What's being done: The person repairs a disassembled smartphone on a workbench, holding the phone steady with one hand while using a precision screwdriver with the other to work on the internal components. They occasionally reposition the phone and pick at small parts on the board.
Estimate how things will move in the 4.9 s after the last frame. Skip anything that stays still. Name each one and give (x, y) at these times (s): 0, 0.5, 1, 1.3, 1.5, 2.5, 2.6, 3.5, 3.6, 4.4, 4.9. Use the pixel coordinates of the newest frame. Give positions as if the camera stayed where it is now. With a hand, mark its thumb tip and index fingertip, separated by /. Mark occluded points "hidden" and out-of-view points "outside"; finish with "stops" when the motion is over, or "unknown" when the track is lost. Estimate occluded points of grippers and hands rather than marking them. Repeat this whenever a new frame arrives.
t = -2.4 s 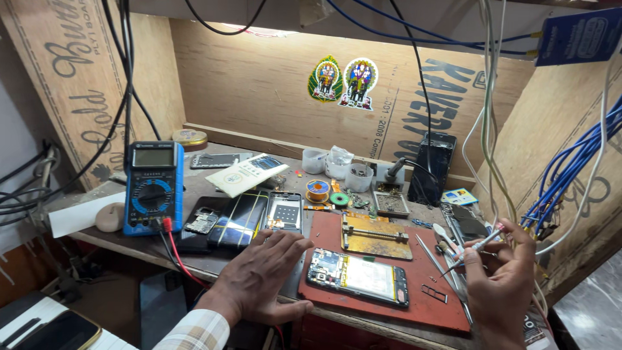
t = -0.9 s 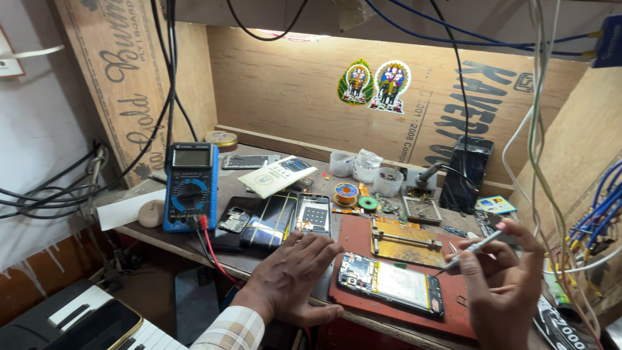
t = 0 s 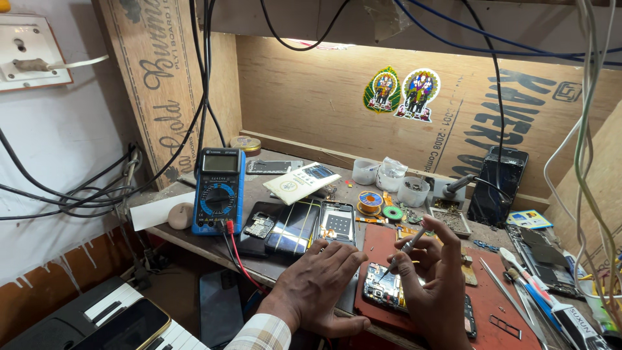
right hand: (399, 256)/(425, 220) (402, 256)/(426, 220) (400, 257)/(424, 219) (397, 258)/(419, 220) (396, 264)/(412, 221) (392, 263)/(410, 218) (392, 263)/(411, 219) (395, 262)/(416, 221) (396, 262)/(416, 222) (391, 264)/(415, 219) (388, 265)/(412, 219)

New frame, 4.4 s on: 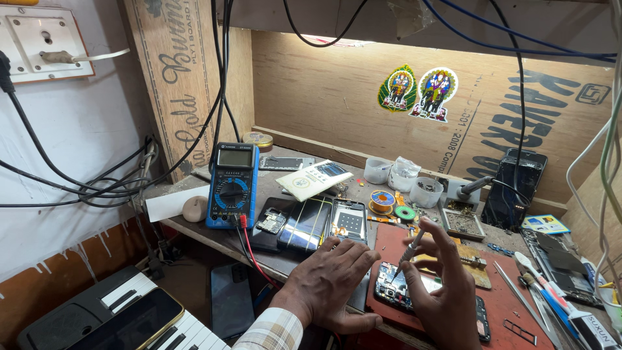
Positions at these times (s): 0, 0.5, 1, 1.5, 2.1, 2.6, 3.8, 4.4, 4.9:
silver precision screwdriver: (408, 255) (407, 254) (407, 253) (408, 254) (410, 256) (535, 266) (548, 287) (547, 281) (461, 262)
left hand: (378, 324)/(371, 255) (377, 324)/(372, 255) (379, 324)/(371, 256) (377, 323)/(371, 256) (379, 325)/(371, 256) (376, 324)/(371, 256) (366, 320)/(363, 253) (371, 320)/(364, 254) (372, 321)/(365, 255)
right hand: (401, 264)/(427, 219) (399, 265)/(424, 220) (398, 266)/(422, 221) (400, 266)/(424, 222) (404, 269)/(424, 222) (514, 277)/(575, 245) (539, 289)/(586, 257) (537, 285)/(589, 255) (454, 266)/(496, 230)

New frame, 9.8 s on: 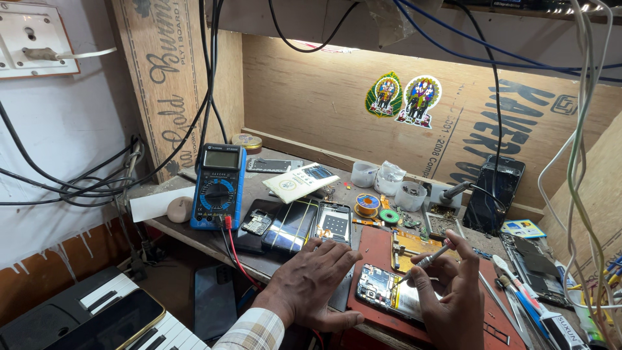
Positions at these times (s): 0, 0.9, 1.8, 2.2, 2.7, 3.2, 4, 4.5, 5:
right hand: (418, 266)/(449, 232) (420, 268)/(454, 234) (419, 270)/(453, 236) (421, 270)/(454, 236) (420, 270)/(455, 236) (418, 269)/(449, 235) (419, 270)/(451, 235) (415, 271)/(444, 232) (412, 275)/(436, 232)

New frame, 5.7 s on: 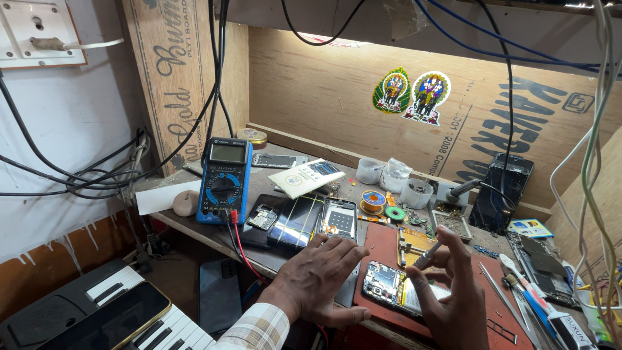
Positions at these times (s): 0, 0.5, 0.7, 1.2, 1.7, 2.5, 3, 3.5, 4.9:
silver precision screwdriver: (422, 261) (421, 260) (421, 260) (422, 259) (420, 261) (420, 261) (419, 261) (422, 262) (517, 272)
right hand: (411, 269)/(441, 229) (412, 269)/(439, 228) (412, 270)/(439, 229) (412, 269)/(444, 227) (409, 272)/(438, 229) (407, 271)/(439, 227) (408, 272)/(437, 227) (409, 273)/(441, 230) (502, 277)/(551, 249)

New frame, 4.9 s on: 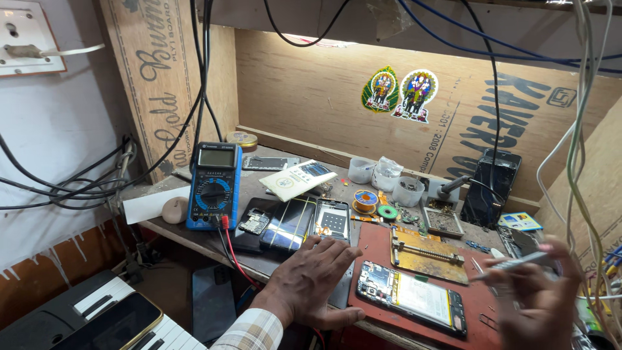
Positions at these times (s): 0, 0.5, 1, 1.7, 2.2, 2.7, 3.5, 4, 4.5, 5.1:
silver precision screwdriver: (509, 265) (526, 285) (524, 283) (457, 245) (420, 240) (414, 243) stops
left hand: (361, 318)/(355, 251) (353, 313)/(349, 250) (355, 313)/(347, 251) (360, 317)/(352, 251) (363, 317)/(353, 250) (364, 316)/(354, 250) (363, 316)/(353, 250) (361, 324)/(372, 254) stops
right hand: (495, 271)/(541, 241) (517, 289)/(562, 257) (516, 286)/(560, 254) (450, 249)/(488, 217) (415, 236)/(441, 212) (411, 238)/(436, 214) stops

